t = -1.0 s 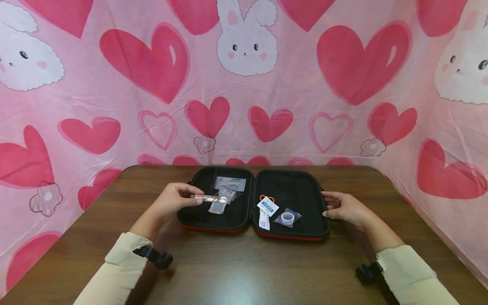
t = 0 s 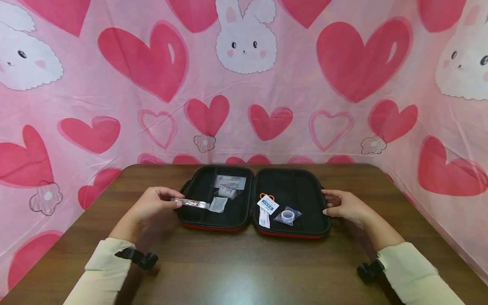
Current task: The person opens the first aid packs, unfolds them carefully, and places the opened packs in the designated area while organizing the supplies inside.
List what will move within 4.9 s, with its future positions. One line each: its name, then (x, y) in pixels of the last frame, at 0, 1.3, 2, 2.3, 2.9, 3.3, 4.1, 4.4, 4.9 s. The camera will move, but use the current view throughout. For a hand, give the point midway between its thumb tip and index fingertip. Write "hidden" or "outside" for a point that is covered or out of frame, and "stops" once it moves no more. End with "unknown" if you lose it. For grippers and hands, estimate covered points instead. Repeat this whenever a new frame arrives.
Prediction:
clear packet of brown swabs: (191, 203) (193, 213) (210, 216) (214, 215) (223, 220) stops
left hand: (180, 201) (184, 212) (197, 217) (197, 215) (203, 213) (203, 213) (192, 206) (185, 202) (179, 195)
right hand: (324, 204) (324, 204) (324, 204) (324, 205) (323, 204) (324, 205) (323, 204) (324, 200) (322, 191)

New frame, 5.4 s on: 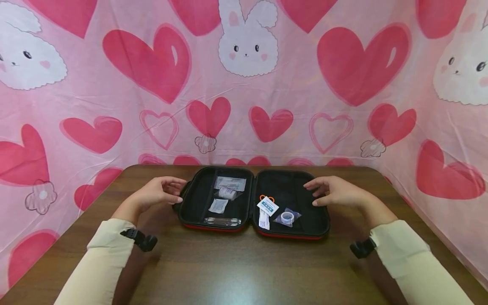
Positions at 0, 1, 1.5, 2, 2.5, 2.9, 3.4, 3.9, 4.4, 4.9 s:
tape roll in clear bag: (287, 218) (287, 218) (285, 217) (290, 218) (300, 210) (304, 194) (307, 183) (306, 182) (300, 184) (294, 183)
right hand: (310, 196) (295, 216) (290, 216) (294, 219) (305, 210) (310, 195) (314, 185) (312, 183) (306, 185) (299, 185)

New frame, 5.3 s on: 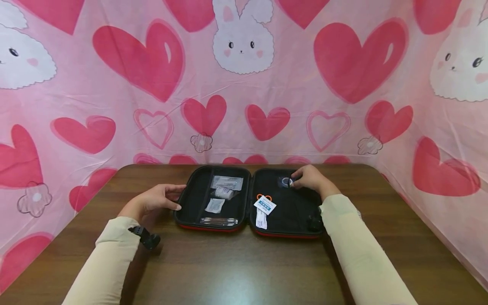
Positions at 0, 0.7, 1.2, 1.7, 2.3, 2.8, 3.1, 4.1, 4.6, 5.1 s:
blue and white wipe packet: (265, 205) (265, 205) (265, 205) (265, 205) (265, 205) (265, 205) (265, 204) (269, 201) (275, 195) (282, 194)
right hand: (293, 182) (291, 182) (291, 180) (291, 180) (278, 183) (266, 194) (264, 201) (271, 195) (277, 188) (284, 186)

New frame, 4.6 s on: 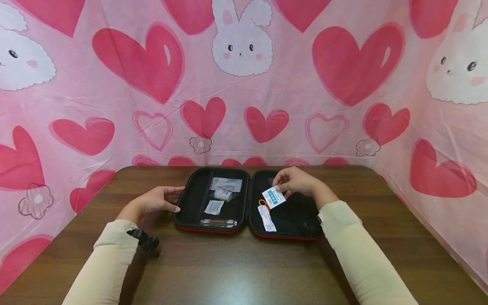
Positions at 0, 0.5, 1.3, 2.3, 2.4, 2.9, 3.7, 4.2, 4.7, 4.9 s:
blue and white wipe packet: (274, 197) (281, 195) (298, 192) (297, 194) (296, 194) (292, 191) (285, 195) (282, 195) stops
right hand: (276, 190) (283, 188) (303, 184) (301, 189) (301, 189) (297, 186) (290, 190) stops

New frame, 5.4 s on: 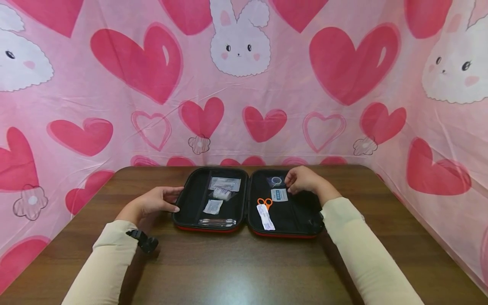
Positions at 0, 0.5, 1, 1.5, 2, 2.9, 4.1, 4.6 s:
white wrapped bandage strip: (265, 217) (265, 217) (265, 217) (266, 217) (268, 216) (271, 211) (285, 200) (299, 197)
right hand: (288, 189) (279, 192) (268, 199) (262, 209) (264, 212) (273, 201) (295, 193) (312, 192)

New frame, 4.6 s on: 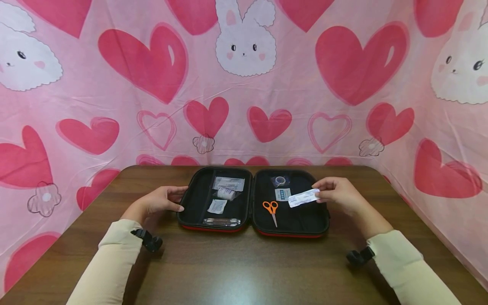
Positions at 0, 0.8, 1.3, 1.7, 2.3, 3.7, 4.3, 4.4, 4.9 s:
white wrapped bandage strip: (303, 197) (317, 198) (307, 203) (302, 205) (298, 206) (285, 206) stops
right hand: (317, 193) (329, 195) (317, 199) (312, 202) (310, 205) (297, 207) (301, 203) (301, 202) (293, 198)

